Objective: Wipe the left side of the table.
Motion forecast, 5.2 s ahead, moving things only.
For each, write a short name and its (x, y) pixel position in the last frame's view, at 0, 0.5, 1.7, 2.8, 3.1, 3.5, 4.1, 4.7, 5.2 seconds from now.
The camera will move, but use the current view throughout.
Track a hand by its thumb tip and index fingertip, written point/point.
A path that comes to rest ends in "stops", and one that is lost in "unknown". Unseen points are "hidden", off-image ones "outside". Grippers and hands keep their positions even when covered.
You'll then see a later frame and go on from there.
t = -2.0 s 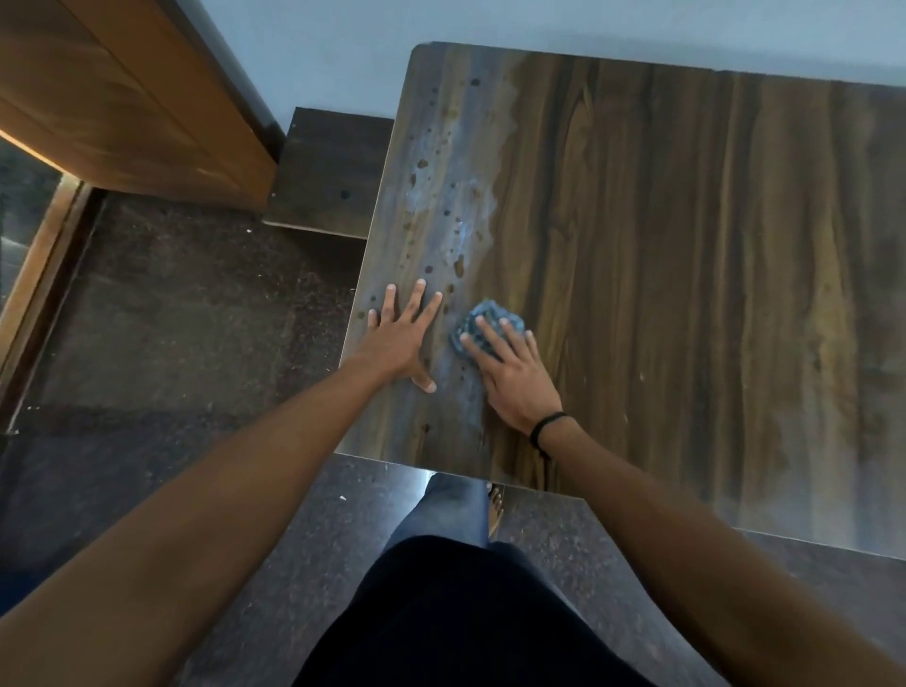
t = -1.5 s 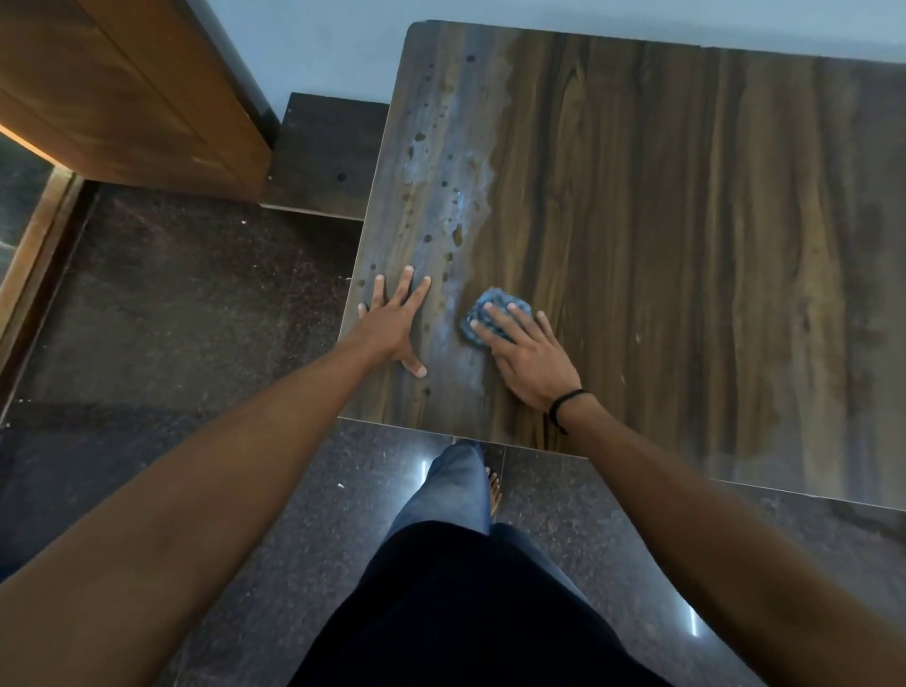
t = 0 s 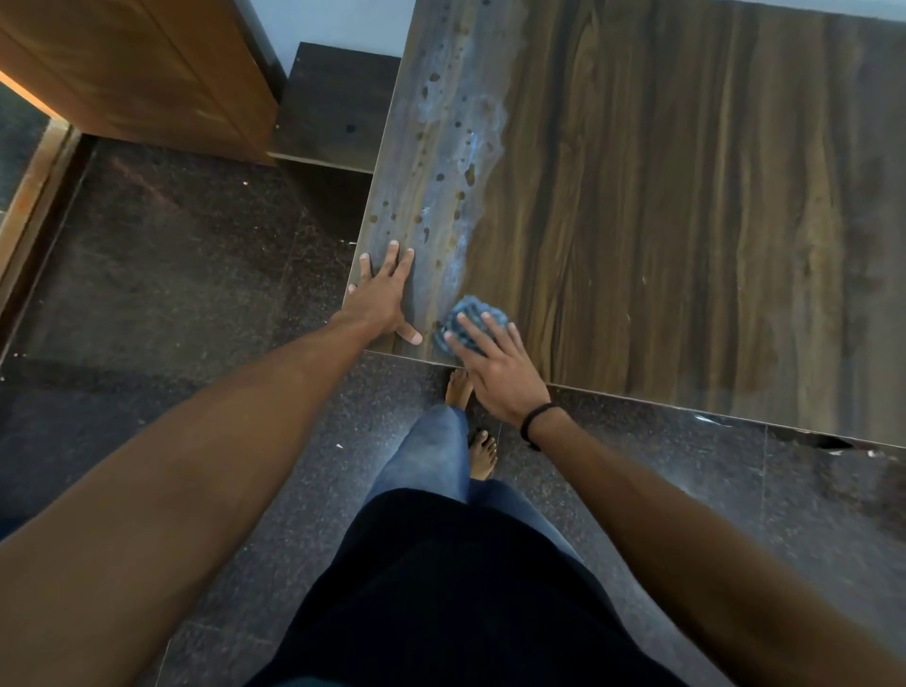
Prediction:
blue checkered rag: (471, 326) (462, 332) (497, 196) (493, 184) (466, 195) (502, 133) (507, 95) (524, 24) outside
left hand: (417, 347)/(405, 253) (412, 351)/(392, 260) (406, 312)/(411, 213) (408, 309)/(412, 210) (417, 289)/(410, 193) (432, 212)/(440, 122) (441, 187)/(440, 100) (439, 138)/(454, 50) (437, 139)/(452, 48)
right hand: (472, 365)/(453, 333) (474, 361)/(447, 339) (494, 229)/(479, 199) (484, 218)/(477, 183) (459, 232)/(449, 204) (486, 168)/(488, 134) (490, 127)/(494, 95) (506, 53)/(511, 25) (510, 18)/outside

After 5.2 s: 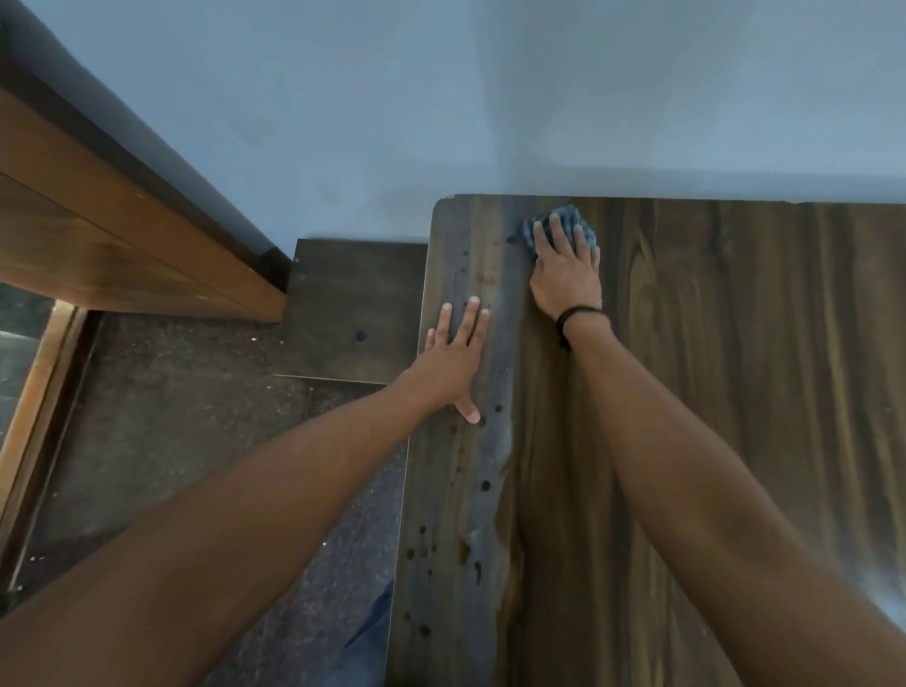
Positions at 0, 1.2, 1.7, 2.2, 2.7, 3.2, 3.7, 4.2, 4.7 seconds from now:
blue checkered rag: (559, 231) (546, 204) (538, 206) (540, 217) (541, 253) (545, 269) (551, 221) (549, 205) (571, 288)
right hand: (543, 265)/(544, 228) (526, 233)/(529, 196) (522, 233)/(521, 197) (522, 244)/(523, 208) (521, 283)/(527, 242) (528, 303)/(531, 260) (541, 245)/(538, 209) (528, 240)/(532, 195) (548, 320)/(552, 277)

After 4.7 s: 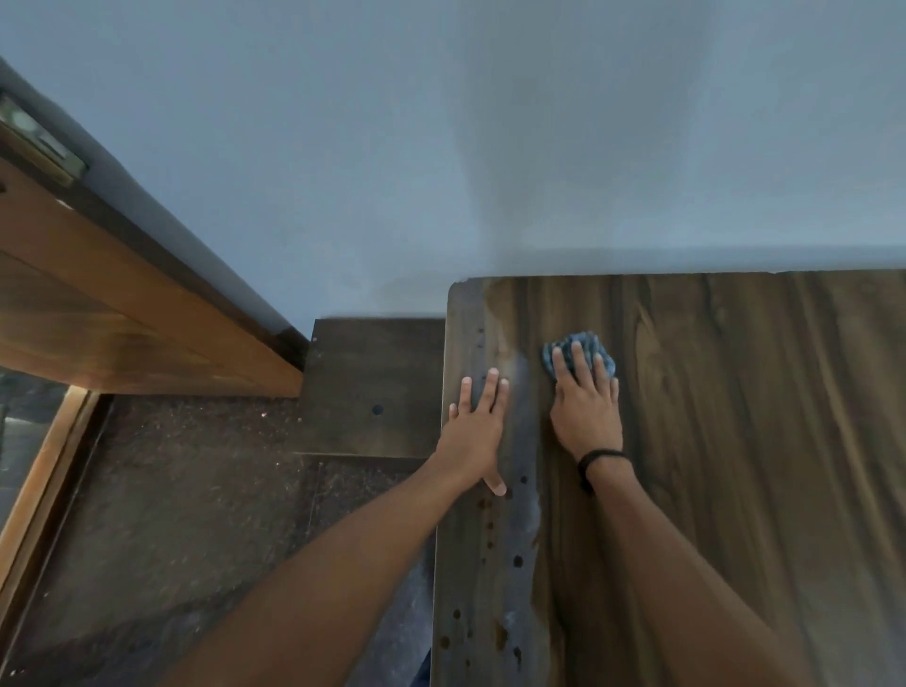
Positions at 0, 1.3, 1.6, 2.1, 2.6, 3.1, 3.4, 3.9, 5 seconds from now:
blue checkered rag: (578, 358) (565, 517) (591, 443) (567, 435) (555, 355) (522, 326) (530, 406) (529, 436) outside
left hand: (499, 494)/(497, 380) (475, 537)/(483, 424) (474, 545)/(480, 427) (471, 546)/(478, 425) (473, 542)/(472, 423) (478, 542)/(475, 425) (476, 551)/(472, 426) (474, 572)/(464, 447) outside/(457, 564)
right hand: (560, 389)/(559, 349) (561, 598)/(534, 539) (579, 480)/(561, 433) (580, 467)/(542, 432) (551, 383)/(531, 346) (522, 357)/(504, 320) (537, 452)/(512, 414) (529, 471)/(508, 434) outside

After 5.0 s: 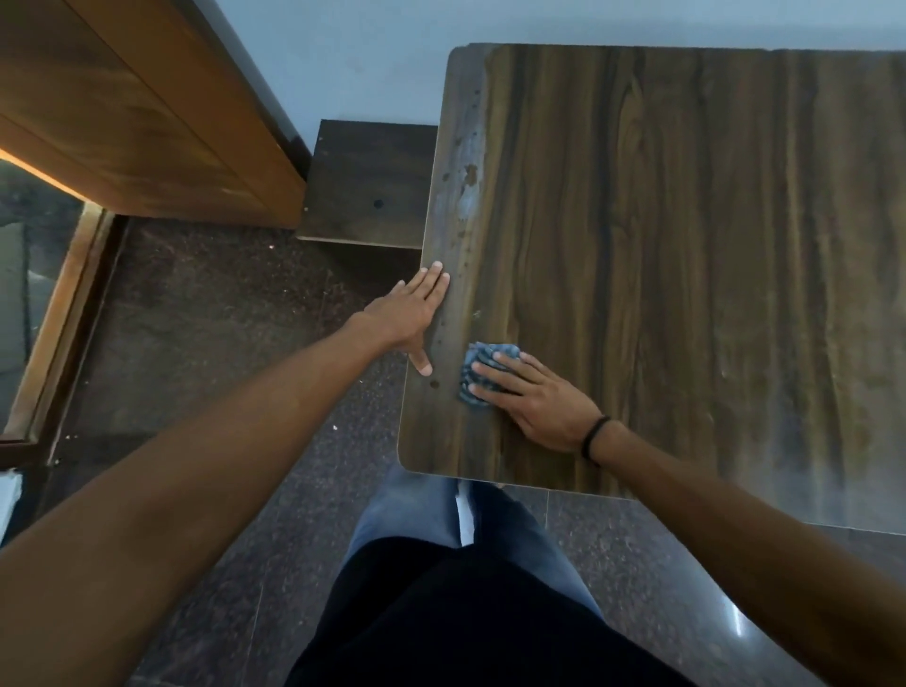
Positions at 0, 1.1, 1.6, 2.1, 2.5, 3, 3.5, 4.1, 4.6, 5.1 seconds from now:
blue checkered rag: (491, 373) (498, 407) (459, 428) (464, 362) (456, 387) (468, 335) (479, 246) (479, 153) (482, 53) (491, 45)
left hand: (429, 376)/(439, 269) (415, 442)/(426, 335) (412, 452)/(381, 353) (408, 454)/(395, 349) (411, 452)/(401, 339) (412, 446)/(416, 339) (442, 397)/(425, 296) (453, 330)/(436, 237) (449, 278)/(439, 193) (452, 277)/(439, 189)
right hand: (505, 402)/(473, 381) (496, 446)/(479, 408) (478, 460)/(445, 438) (473, 391)/(446, 364) (479, 416)/(443, 395) (484, 369)/(455, 349) (488, 281)/(465, 251) (486, 184)/(468, 158) (481, 80)/(472, 52) (483, 68)/(479, 39)

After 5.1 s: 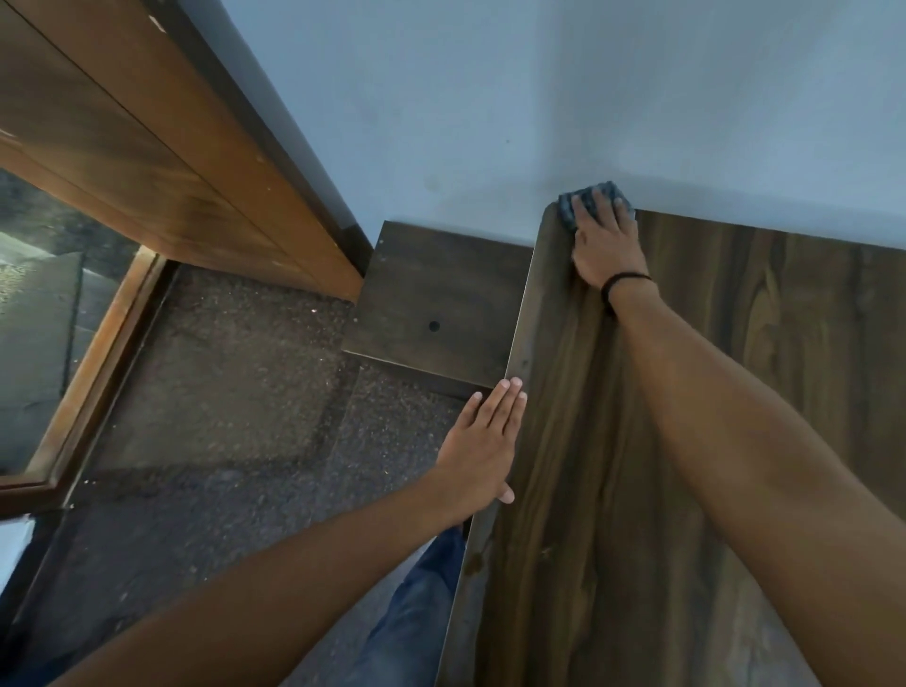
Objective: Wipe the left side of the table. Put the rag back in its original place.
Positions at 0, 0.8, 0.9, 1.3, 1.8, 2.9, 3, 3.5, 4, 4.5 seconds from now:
blue checkered rag: (595, 208) (569, 221) (556, 247) (559, 230) (580, 214) (614, 328) (616, 326) (567, 359) (573, 268) (566, 280)
left hand: (518, 490)/(516, 387) (544, 440)/(535, 325) (536, 440)/(531, 328) (535, 441)/(534, 328) (534, 437)/(533, 328) (604, 350)/(605, 287) (629, 342)/(631, 284) (587, 390)/(583, 333) (597, 294)/(581, 243) (597, 300)/(576, 254)
right hand: (582, 233)/(581, 197) (553, 251)/(548, 214) (551, 277)/(540, 241) (557, 262)/(544, 225) (573, 241)/(564, 209) (697, 367)/(739, 332) (681, 382)/(730, 335) (680, 388)/(729, 333) (683, 386)/(734, 332) (657, 399)/(690, 322)

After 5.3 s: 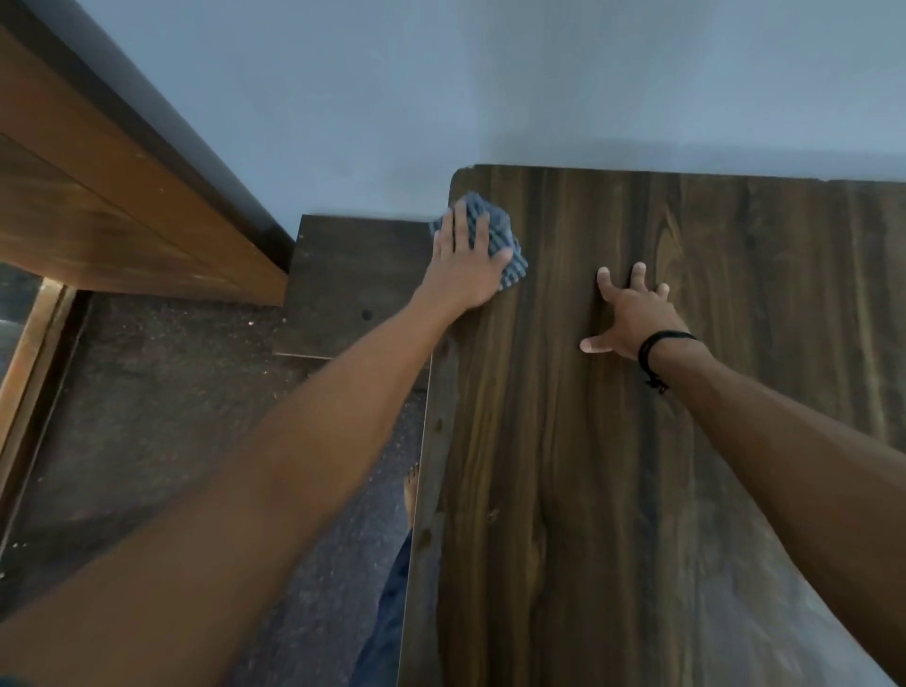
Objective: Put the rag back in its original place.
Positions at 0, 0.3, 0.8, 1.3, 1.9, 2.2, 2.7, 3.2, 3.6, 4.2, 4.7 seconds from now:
blue checkered rag: (478, 242) (474, 297) (461, 438) (466, 352) (460, 446) (444, 610) (444, 617) outside (504, 596) outside (483, 479)
left hand: (504, 252)/(479, 215) (500, 323)/(475, 273) (489, 457)/(456, 405) (493, 367)/(458, 328) (488, 466)/(449, 421) (478, 638)/(438, 574) (477, 633)/(430, 581) outside/(432, 675) (540, 617)/(496, 557) outside/(498, 685) (513, 488)/(467, 446)
right hand: (583, 347)/(603, 268) (581, 342)/(605, 263) (579, 346)/(602, 265) (582, 350)/(603, 269) (551, 470)/(581, 366) (548, 477)/(577, 383) (573, 522)/(595, 453) (570, 518)/(595, 451) (567, 505)/(593, 437) (574, 509)/(592, 444) (575, 513)/(590, 446)

